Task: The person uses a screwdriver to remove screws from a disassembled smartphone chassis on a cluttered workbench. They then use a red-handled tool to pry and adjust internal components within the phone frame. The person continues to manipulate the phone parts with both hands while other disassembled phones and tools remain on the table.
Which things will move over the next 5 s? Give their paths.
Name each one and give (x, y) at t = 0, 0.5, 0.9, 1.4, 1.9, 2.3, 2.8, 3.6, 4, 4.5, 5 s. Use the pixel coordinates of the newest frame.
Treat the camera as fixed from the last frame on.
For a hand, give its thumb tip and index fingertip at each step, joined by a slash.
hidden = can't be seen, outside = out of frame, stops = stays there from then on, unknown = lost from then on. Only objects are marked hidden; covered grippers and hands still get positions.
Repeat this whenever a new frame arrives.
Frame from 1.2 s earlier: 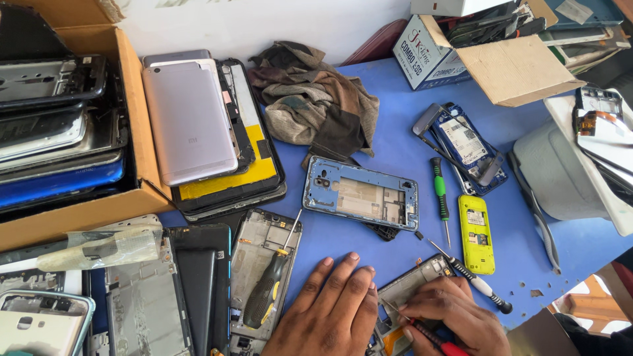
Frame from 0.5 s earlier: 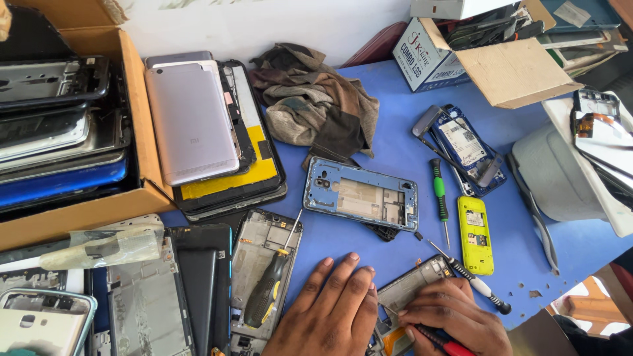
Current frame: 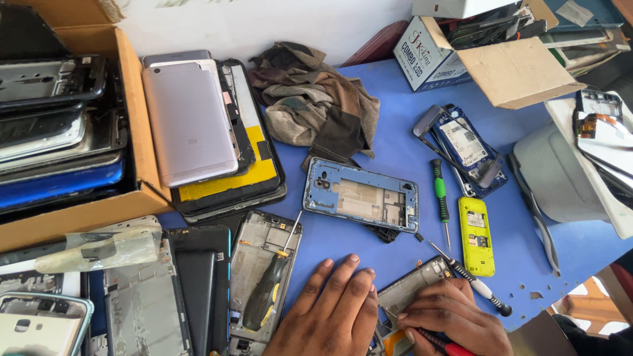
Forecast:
left hand: (369, 312)/(363, 291) (369, 306)/(363, 294) (368, 307)/(362, 295) (369, 306)/(361, 294) (367, 305)/(361, 292) (367, 303)/(359, 293) (367, 308)/(357, 299) (373, 309)/(359, 311) (372, 307)/(362, 305) stops

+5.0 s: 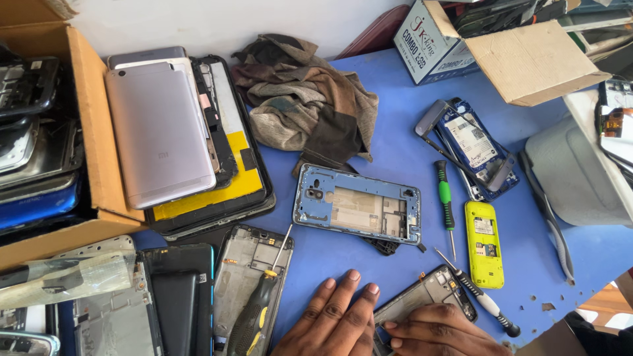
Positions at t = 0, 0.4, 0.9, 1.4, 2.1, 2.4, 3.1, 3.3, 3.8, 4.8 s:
left hand: (371, 328)/(363, 323) (370, 330)/(364, 323) (371, 325)/(360, 325) (370, 328)/(366, 321) (370, 329)/(367, 321) (372, 328)/(365, 320) (371, 332)/(366, 319) (371, 333)/(367, 319) (369, 329)/(367, 317) (370, 330)/(370, 311)
right hand: (405, 351)/(401, 337) (403, 355)/(394, 341) (405, 353)/(405, 334) outside/(403, 340) outside/(400, 339) outside/(398, 339) outside/(396, 339) outside/(396, 340) outside/(396, 343) outside/(397, 350)

